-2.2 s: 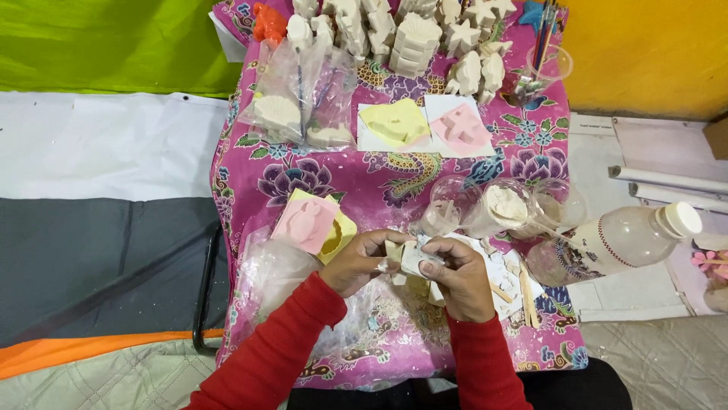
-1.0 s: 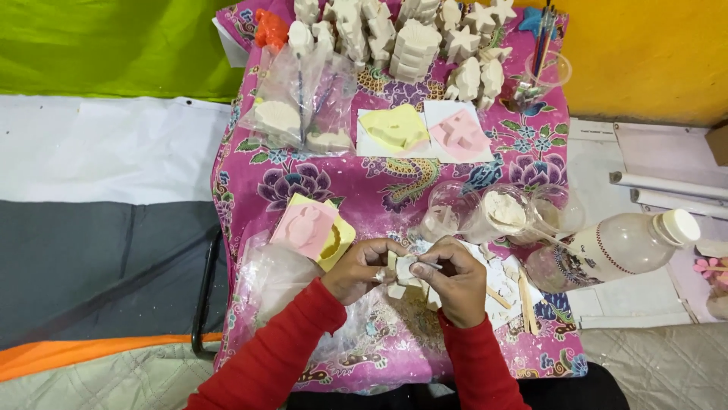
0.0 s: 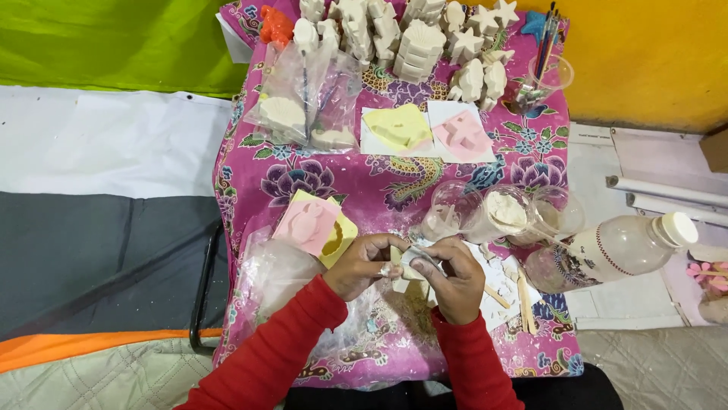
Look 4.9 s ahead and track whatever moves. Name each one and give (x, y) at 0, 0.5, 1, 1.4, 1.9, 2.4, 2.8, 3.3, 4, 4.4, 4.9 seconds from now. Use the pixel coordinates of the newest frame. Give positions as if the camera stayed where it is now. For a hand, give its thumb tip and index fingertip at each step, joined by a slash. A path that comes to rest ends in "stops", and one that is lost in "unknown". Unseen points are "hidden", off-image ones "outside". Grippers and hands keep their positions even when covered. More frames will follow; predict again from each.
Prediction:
small grey sandpaper piece: (419, 260) (423, 259) (423, 262) (424, 260) (420, 258) (426, 247) (419, 262) (442, 243) (414, 245) (415, 253) (413, 257)
left hand: (397, 271)/(408, 250) (396, 273)/(404, 252) (399, 273)/(407, 250) (403, 275)/(412, 254) (401, 273)/(410, 254) (401, 272)/(410, 254) (402, 272)/(411, 252) (400, 276)/(409, 246) (393, 244)/(403, 231) (391, 244)/(403, 236) (394, 246)/(406, 237)
right hand: (412, 260)/(424, 251) (417, 264)/(430, 261) (415, 265)/(426, 263) (415, 262)/(425, 263) (418, 260)/(426, 258) (429, 249)/(437, 252) (413, 263)/(423, 259) (452, 240)/(461, 227) (421, 267)/(409, 248) (425, 260)/(410, 251) (422, 258)/(406, 250)

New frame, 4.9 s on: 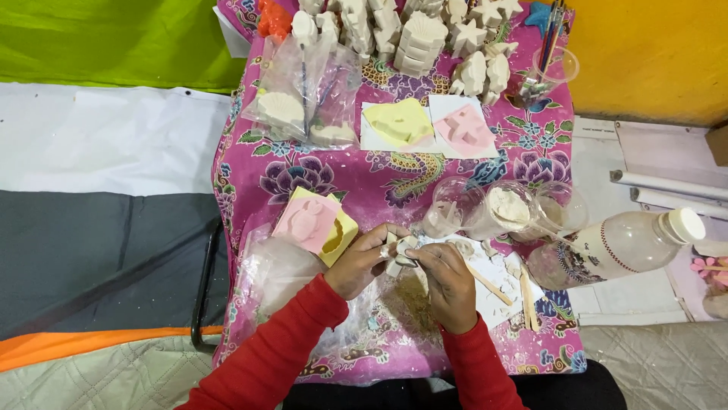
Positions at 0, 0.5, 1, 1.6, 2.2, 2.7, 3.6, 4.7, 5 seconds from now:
small grey sandpaper piece: (414, 255) (414, 257) (415, 256) (413, 262) (425, 257) (418, 256) (417, 251) (432, 236) (423, 239)
right hand: (424, 256)/(407, 248) (422, 269)/(411, 255) (423, 274)/(416, 258) (418, 274)/(416, 258) (427, 269)/(425, 264) (416, 270)/(415, 253) (427, 258)/(409, 249) (443, 251)/(432, 236) (431, 258)/(428, 243)

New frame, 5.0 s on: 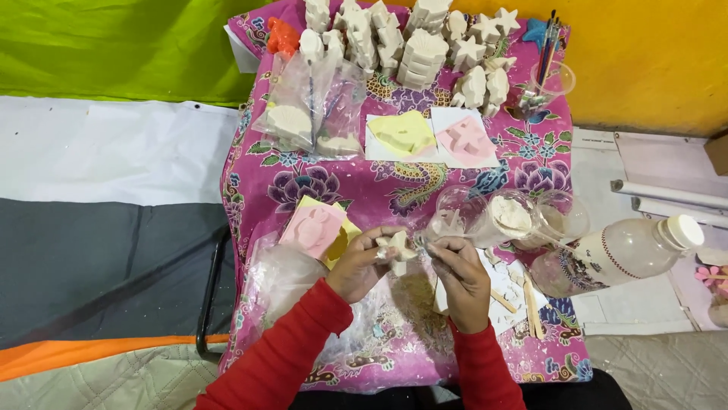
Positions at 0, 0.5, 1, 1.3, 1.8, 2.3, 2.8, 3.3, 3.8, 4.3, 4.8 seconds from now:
small grey sandpaper piece: (422, 241) (416, 243) (419, 250) (415, 246) (415, 255) (414, 265) (416, 262) (414, 243) (407, 230) (408, 239) (406, 227)
left hand: (397, 247)/(405, 227) (386, 234)/(401, 228) (384, 239)/(397, 229) (391, 239)/(402, 234) (391, 241)/(404, 237) (392, 245)/(404, 240) (396, 244)/(410, 242) (388, 237)/(401, 238) (382, 232)/(394, 235) (381, 232)/(394, 231) (387, 236)/(399, 239)
right hand: (431, 260)/(427, 245) (419, 260)/(411, 246) (430, 276)/(416, 260) (415, 261)/(403, 250) (420, 265)/(405, 258) (424, 270)/(409, 262) (433, 262)/(409, 256) (430, 249)/(408, 240) (430, 245)/(410, 227) (429, 249)/(410, 234) (427, 234)/(403, 219)

